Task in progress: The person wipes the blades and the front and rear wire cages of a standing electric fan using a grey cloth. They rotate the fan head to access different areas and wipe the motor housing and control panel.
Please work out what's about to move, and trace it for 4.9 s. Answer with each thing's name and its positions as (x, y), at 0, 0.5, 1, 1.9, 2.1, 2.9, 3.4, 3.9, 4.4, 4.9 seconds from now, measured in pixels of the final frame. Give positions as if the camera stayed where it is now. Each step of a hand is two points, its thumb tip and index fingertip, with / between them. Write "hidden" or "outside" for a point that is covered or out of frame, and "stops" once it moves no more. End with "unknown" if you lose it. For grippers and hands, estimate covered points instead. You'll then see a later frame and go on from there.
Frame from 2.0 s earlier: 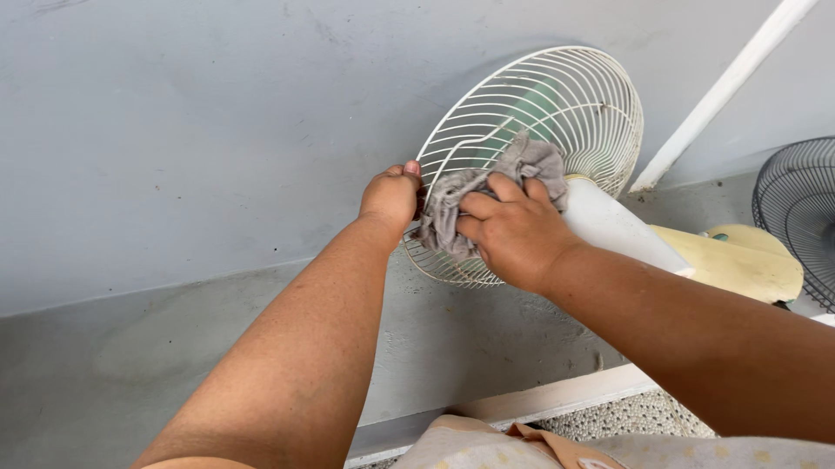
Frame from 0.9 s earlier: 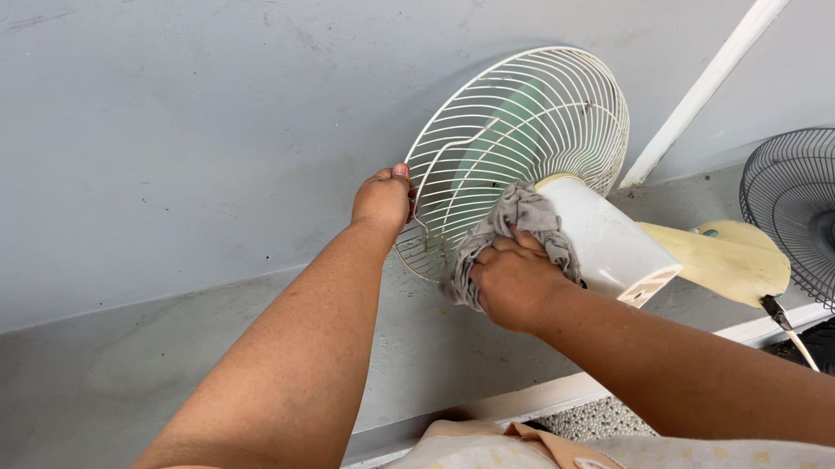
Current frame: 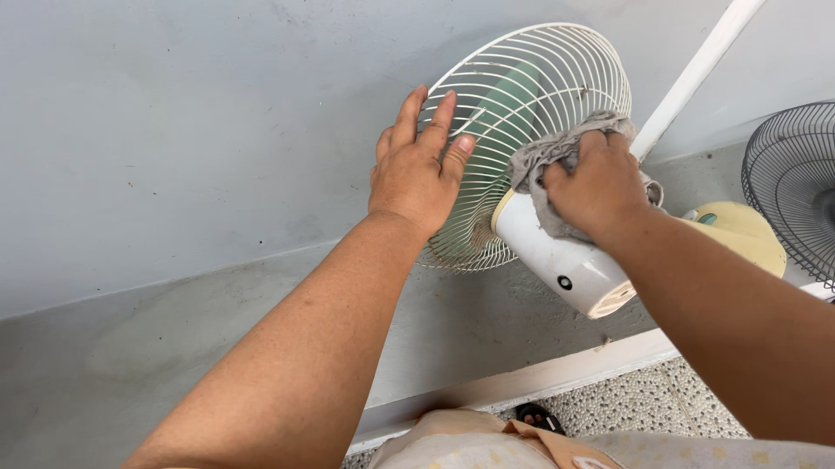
grey cloth: (561, 163) (506, 78) (541, 64) (544, 43) (514, 55) (626, 132) (590, 120) (618, 231) (617, 173) (614, 202)
left hand: (469, 143)/(451, 102) (454, 170)/(447, 104) (458, 169)/(417, 89) (446, 168)/(444, 102) (447, 171)/(443, 105) (439, 178)/(427, 117) (483, 165)/(461, 101) stops
right hand: (555, 167)/(590, 147) (490, 125)/(483, 81) (540, 61)/(542, 33) (539, 66)/(537, 53) (484, 108)/(474, 84) (627, 107)/(633, 85) (591, 146)/(582, 113) (615, 214)/(585, 203) (605, 171)/(609, 151) (616, 191)/(605, 187)

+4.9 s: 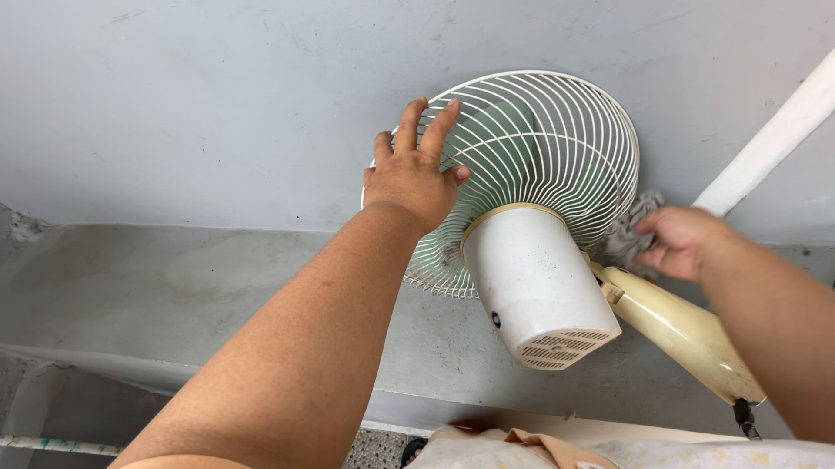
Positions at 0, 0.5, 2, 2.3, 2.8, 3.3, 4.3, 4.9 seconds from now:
white and cream electric fan with green blades: (515, 223) (511, 222) (503, 224) (510, 222) (521, 218) (537, 211) (546, 210) (555, 213)
grey cloth: (633, 234) (618, 223) (574, 186) (618, 135) (500, 67) (633, 110) (547, 91) (590, 175)
left hand: (465, 169)/(455, 106) (462, 169)/(455, 106) (472, 167)/(460, 105) (472, 154)/(460, 99) (460, 155)/(465, 100) (449, 167)/(421, 103) (442, 186)/(411, 157) (443, 185)/(409, 157)
right hand: (635, 223)/(628, 216) (635, 198)/(648, 184) (564, 205)/(575, 192) (640, 88)/(658, 59) (493, 108)/(479, 88) (671, 68)/(670, 59) (581, 140)/(550, 113) (526, 220)/(543, 209)

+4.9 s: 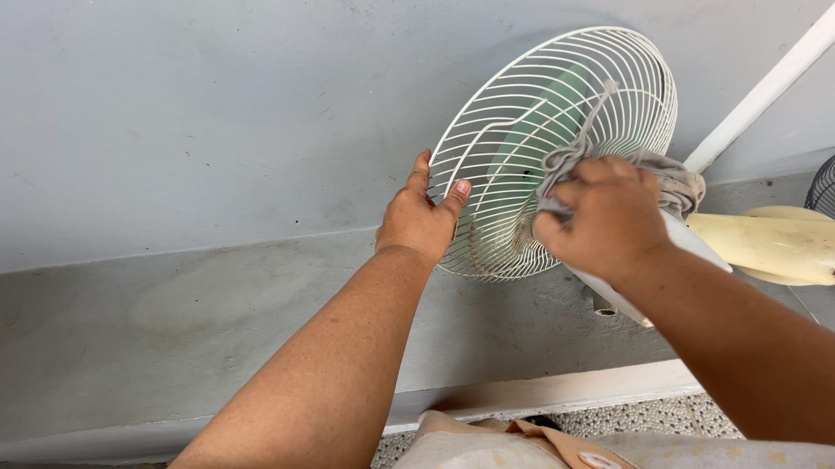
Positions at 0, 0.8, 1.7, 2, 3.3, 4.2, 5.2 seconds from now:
grey cloth: (607, 163) (575, 178) (610, 147) (591, 117) (518, 222) (551, 213) (493, 261)
left hand: (468, 184)/(423, 158) (475, 184)/(431, 158) (479, 178)/(432, 152) (473, 167)/(434, 146) (456, 164)/(453, 166) (449, 160)/(446, 164) (445, 159)/(444, 164)
right hand: (548, 211)/(560, 200) (587, 187)/(591, 176) (597, 174)/(611, 168) (593, 152)/(595, 141) (488, 272)/(463, 251) (516, 268)/(555, 222) (525, 228)/(528, 204)

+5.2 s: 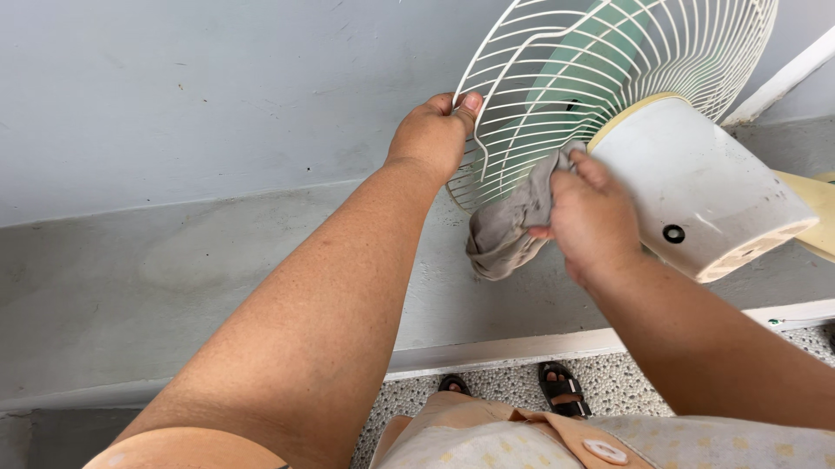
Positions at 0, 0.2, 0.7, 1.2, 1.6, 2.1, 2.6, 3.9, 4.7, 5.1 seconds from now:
white and cream electric fan with green blades: (639, 130) (642, 128) (641, 131) (632, 135) (638, 130) (619, 131) (617, 141) (563, 126) (558, 130) (556, 123)
grey cloth: (522, 211) (554, 180) (538, 105) (510, 188) (543, 117) (502, 150) (566, 105) outside (674, 75) (625, 122)
left hand: (475, 95)/(472, 106) (477, 93)/(471, 104) (481, 94)/(476, 110) (481, 99)/(473, 119) (476, 94)/(468, 129) (460, 90)/(449, 108) (476, 81)/(443, 50) (646, 252)/(584, 132) (634, 247)/(571, 139) (633, 243)/(572, 135)
right hand: (560, 173)/(563, 150) (578, 138)/(603, 108) (546, 140)/(536, 99) (466, 237)/(441, 218) (571, 122)/(556, 93) (502, 205)/(478, 185) (600, 88)/(587, 63) outside (683, 67)/(681, 51) (617, 149)/(623, 137)

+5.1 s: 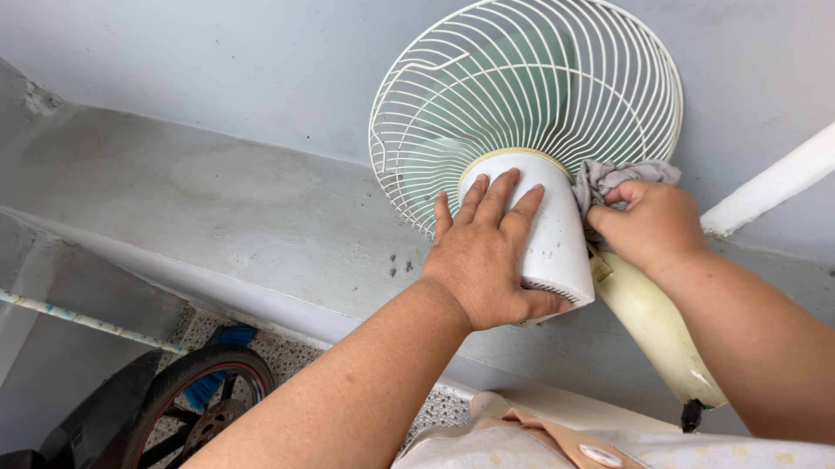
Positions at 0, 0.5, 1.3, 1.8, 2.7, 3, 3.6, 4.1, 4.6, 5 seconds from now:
white and cream electric fan with green blades: (518, 175) (512, 173) (517, 172) (533, 174) (537, 173) (536, 170) (540, 193) (556, 225) (536, 214) (507, 228)
grey cloth: (613, 185) (593, 227) (565, 191) (588, 86) (616, 220) (613, 219) (606, 228) (638, 275) (648, 230) (637, 215)
left hand: (559, 317)/(534, 190) (554, 319)/(525, 162) (563, 322)/(535, 166) (578, 328)/(560, 194) (582, 320)/(547, 185) (585, 321)/(550, 186) (571, 308)/(444, 240) (528, 272)/(546, 276) (536, 248)/(557, 261) (528, 224)/(544, 260)
right hand: (597, 211)/(610, 200) (600, 229)/(578, 224) (570, 213)/(563, 199) (599, 124)/(605, 98) (624, 205)/(611, 207) (616, 202)/(612, 222) (618, 214)/(602, 225) (625, 231)/(614, 233) (615, 248)/(620, 216) (635, 243)/(608, 203)

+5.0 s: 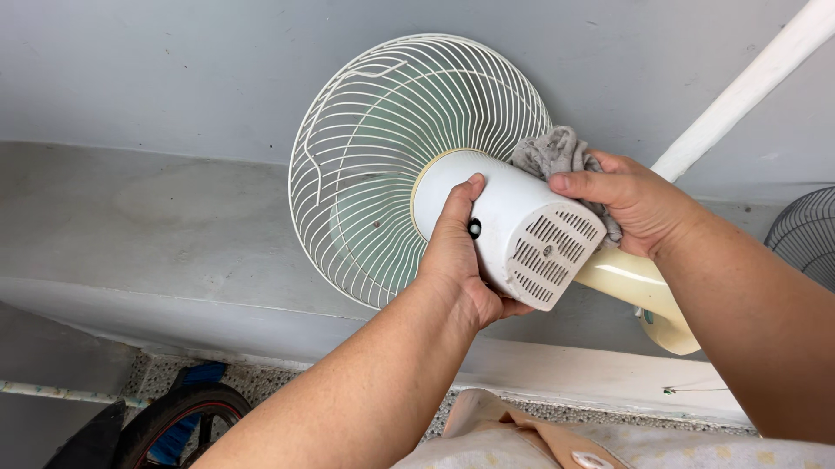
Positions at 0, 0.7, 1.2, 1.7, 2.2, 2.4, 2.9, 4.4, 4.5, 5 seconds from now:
white and cream electric fan with green blades: (459, 189) (449, 190) (447, 146) (438, 103) (456, 77) (473, 60) (554, 46) (524, 141) (521, 155) (529, 158)
grey cloth: (558, 163) (530, 157) (567, 161) (599, 143) (633, 132) (652, 127) (715, 146) (499, 306) (494, 311) (484, 307)
left hand: (475, 177)/(495, 219) (462, 177)/(494, 207) (488, 165)/(482, 200) (511, 145)/(437, 178) (505, 139)/(436, 163) (489, 120)/(469, 144) (459, 84)/(513, 126) outside/(481, 19) outside/(488, 39) outside/(533, 11)
right hand: (558, 180)/(538, 161) (512, 308)/(535, 164) (505, 285)/(576, 179) (490, 266)/(611, 148) (520, 241)/(645, 121) (525, 234)/(654, 123) (560, 203)/(656, 106) (525, 264)/(540, 244) (523, 270)/(529, 256) (509, 258)/(496, 262)

